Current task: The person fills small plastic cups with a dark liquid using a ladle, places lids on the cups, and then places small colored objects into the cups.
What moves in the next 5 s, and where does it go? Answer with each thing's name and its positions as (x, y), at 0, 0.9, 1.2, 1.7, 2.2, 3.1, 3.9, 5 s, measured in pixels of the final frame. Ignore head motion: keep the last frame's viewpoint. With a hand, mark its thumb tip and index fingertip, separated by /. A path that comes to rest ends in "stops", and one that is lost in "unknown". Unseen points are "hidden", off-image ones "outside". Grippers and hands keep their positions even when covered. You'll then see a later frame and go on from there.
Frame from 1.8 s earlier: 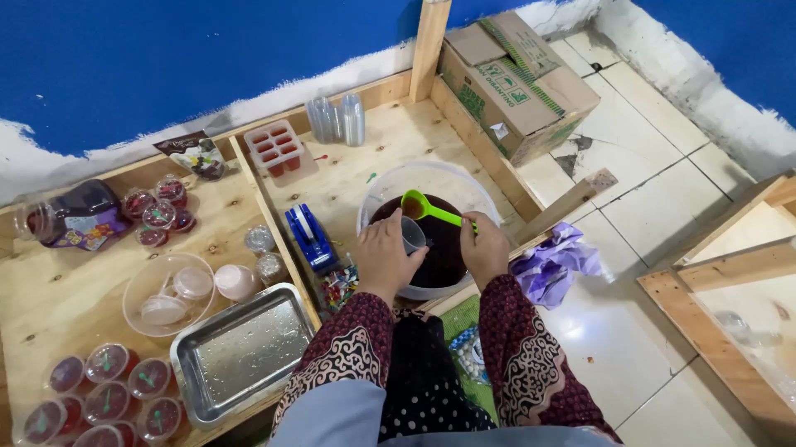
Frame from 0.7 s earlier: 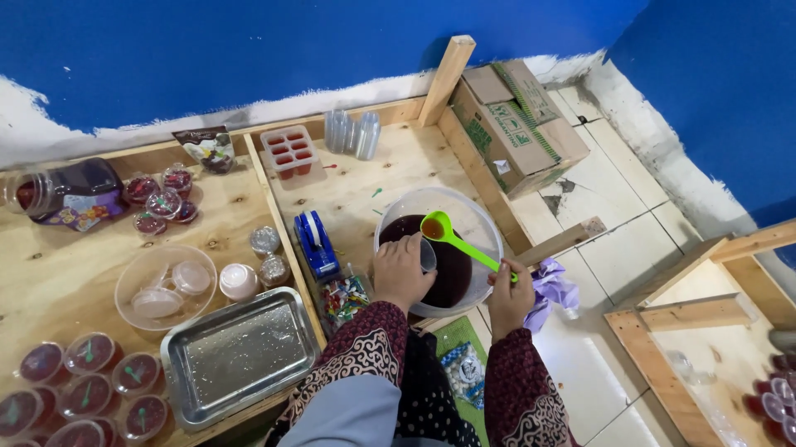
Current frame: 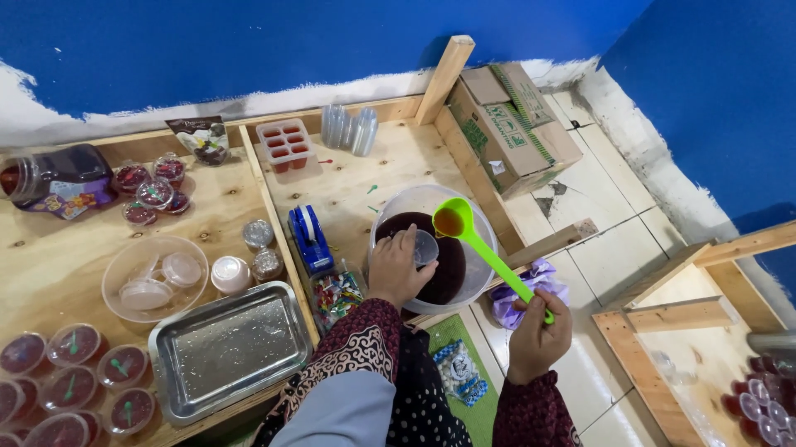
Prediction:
green plastic ladle: (480, 247) (474, 251) (484, 250) (462, 276) (451, 281) (499, 257) (486, 251) (476, 276)
right hand: (539, 300)/(539, 294) (517, 318)/(521, 320) (535, 313)/(539, 305) (493, 301)/(491, 295) (478, 300)/(475, 294) (542, 319)/(540, 312) (522, 331)/(518, 323) (511, 300)/(508, 295)

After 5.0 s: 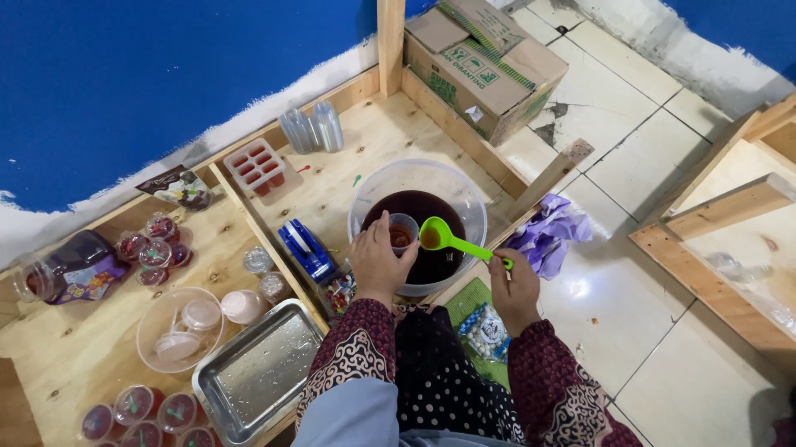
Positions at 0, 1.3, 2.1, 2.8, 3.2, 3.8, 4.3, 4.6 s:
green plastic ladle: (456, 243) (443, 223) (456, 238) (471, 228) (461, 223) (452, 224) (447, 219) (445, 218)
right hand: (498, 258)/(495, 254) (492, 298)/(492, 289) (471, 259)/(473, 253) (516, 263)/(515, 259) (519, 279)/(524, 272) (504, 285)/(510, 278) (500, 285)/(507, 280) (498, 289)/(507, 286)

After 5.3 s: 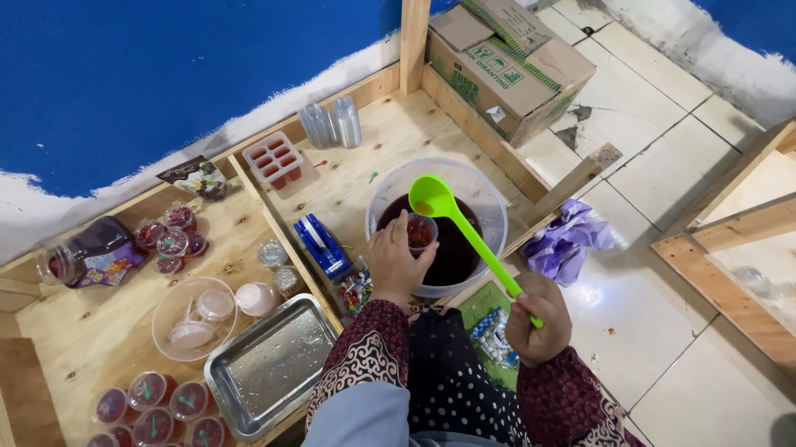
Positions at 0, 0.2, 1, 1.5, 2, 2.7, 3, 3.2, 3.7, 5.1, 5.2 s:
green plastic ladle: (463, 226) (477, 221) (476, 237) (481, 226) (474, 225) (493, 234) (488, 242) (477, 252) (478, 241) (444, 247) (442, 247)
small clear plastic cup: (420, 231) (419, 231) (420, 231) (420, 230) (420, 232) (445, 236) (442, 245) (434, 262) (402, 322) (390, 367) (390, 365)
left hand: (438, 244)/(405, 210) (436, 244)/(403, 211) (438, 245)/(404, 211) (437, 244)/(404, 211) (438, 246)/(405, 213) (470, 253)/(421, 198) (459, 266)/(408, 205) (454, 287)/(398, 218) (429, 341)/(364, 271) (418, 385)/(362, 325) (417, 385)/(362, 323)
right hand: (517, 303)/(516, 295) (523, 274)/(523, 268) (504, 260)/(506, 255) (531, 280)/(531, 275) (522, 294)/(523, 286) (553, 336)/(556, 323) (555, 359)/(573, 364) (551, 383)/(567, 388) (563, 300)/(555, 288) (470, 271)/(473, 262) (463, 269)/(465, 259)

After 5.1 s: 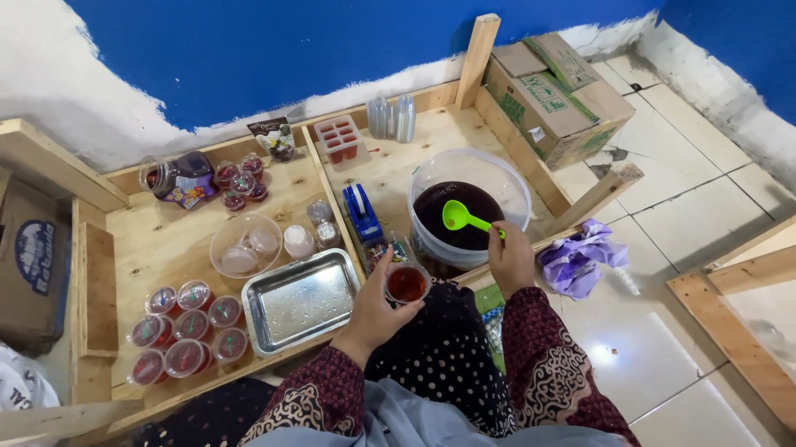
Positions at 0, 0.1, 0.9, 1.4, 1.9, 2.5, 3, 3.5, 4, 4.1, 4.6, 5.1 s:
green plastic ladle: (470, 220) (468, 221) (481, 222) (434, 264) (411, 277) (421, 269) (489, 231) (456, 194) stops
small clear plastic cup: (405, 284) (406, 284) (400, 278) (383, 278) (367, 282) (366, 297) (338, 337) (321, 332) (320, 315) (320, 312) (316, 294) (314, 293)
left hand: (426, 303)/(390, 247) (425, 303)/(390, 246) (417, 296)/(381, 243) (392, 298)/(356, 247) (377, 305)/(334, 250) (374, 319)/(331, 265) (354, 358)/(305, 308) (334, 348)/(282, 308) (324, 329)/(286, 293) (321, 325)/(287, 287) (309, 304)/(289, 267) (305, 299)/(289, 268)
right hand: (490, 232)/(493, 225) (483, 230)/(487, 223) (540, 254)/(537, 248) (495, 325)/(499, 315) (462, 360)/(473, 353) (504, 301)/(500, 290) (520, 243)/(524, 235) (444, 259)/(436, 256) (326, 297)/(322, 294) (323, 294)/(320, 292) (320, 281)/(317, 278) (316, 282)/(314, 279)

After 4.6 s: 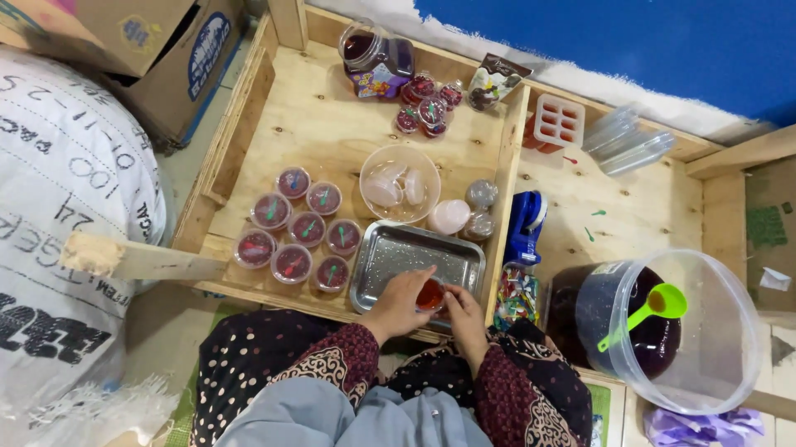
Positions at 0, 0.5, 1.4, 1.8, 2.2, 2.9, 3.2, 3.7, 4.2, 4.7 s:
small clear plastic cup: (429, 296) (425, 288) (422, 285) (415, 284) (416, 280) (416, 280) (416, 280) (419, 274) (417, 277) (417, 287)
clear round plastic lid: hidden hidden hidden hidden hidden hidden hidden hidden (400, 208) (395, 233)
clear round plastic lid: hidden hidden hidden hidden hidden hidden hidden hidden (382, 204) (367, 226)
left hand: (431, 316)/(434, 267) (426, 303)/(429, 262) (421, 303)/(417, 263) (422, 334)/(422, 294) (424, 392)/(422, 342) (406, 302)/(408, 299) (410, 290)/(412, 287) (408, 286)/(403, 258) (406, 284)/(404, 265) (390, 270)/(376, 245)
right hand: (447, 293)/(443, 284) (438, 286)/(435, 277) (442, 292)/(443, 281) (432, 315)/(431, 305) (419, 340)/(417, 326) (432, 295)/(427, 288) (408, 216)/(408, 211) (400, 193)/(405, 190) (405, 203)/(407, 200) (409, 239)/(413, 235)

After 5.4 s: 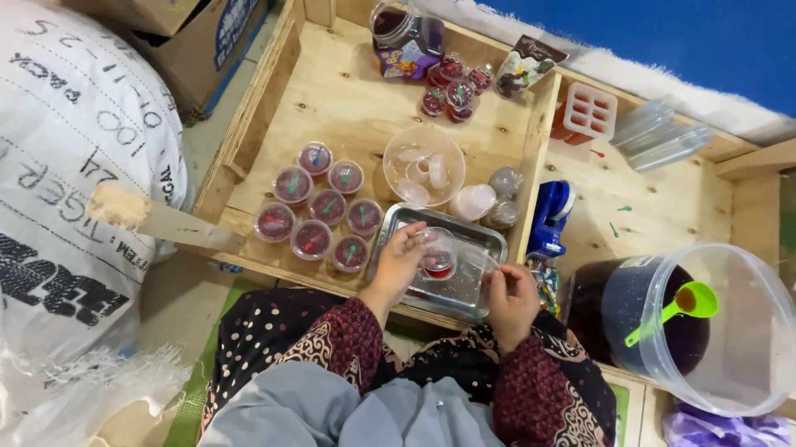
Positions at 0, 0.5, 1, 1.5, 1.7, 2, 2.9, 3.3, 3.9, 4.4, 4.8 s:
small clear plastic cup: (438, 263) (438, 263) (438, 263) (438, 263) (438, 263) (450, 274) (446, 276) stops
clear round plastic lid: (479, 263) (490, 253) (463, 246) (449, 261) (454, 261) (451, 269) (448, 272) stops
clear round plastic lid: (433, 246) (423, 182) (430, 193) stops
left hand: (424, 247)/(423, 222) (426, 186)/(405, 167) (444, 254)/(439, 234) (430, 275)/(428, 252) (437, 275)/(437, 250) (431, 274)/(435, 255) (437, 289)/(441, 259) (436, 290)/(440, 259) (437, 289)/(438, 256) (437, 295)/(439, 260) (436, 297)/(438, 263)
right hand: (497, 272)/(497, 270) (511, 262)/(512, 259) (480, 262)/(483, 255) (450, 286)/(462, 267) (452, 284)/(465, 263) (449, 292)/(459, 264) (447, 299)/(455, 259) stops

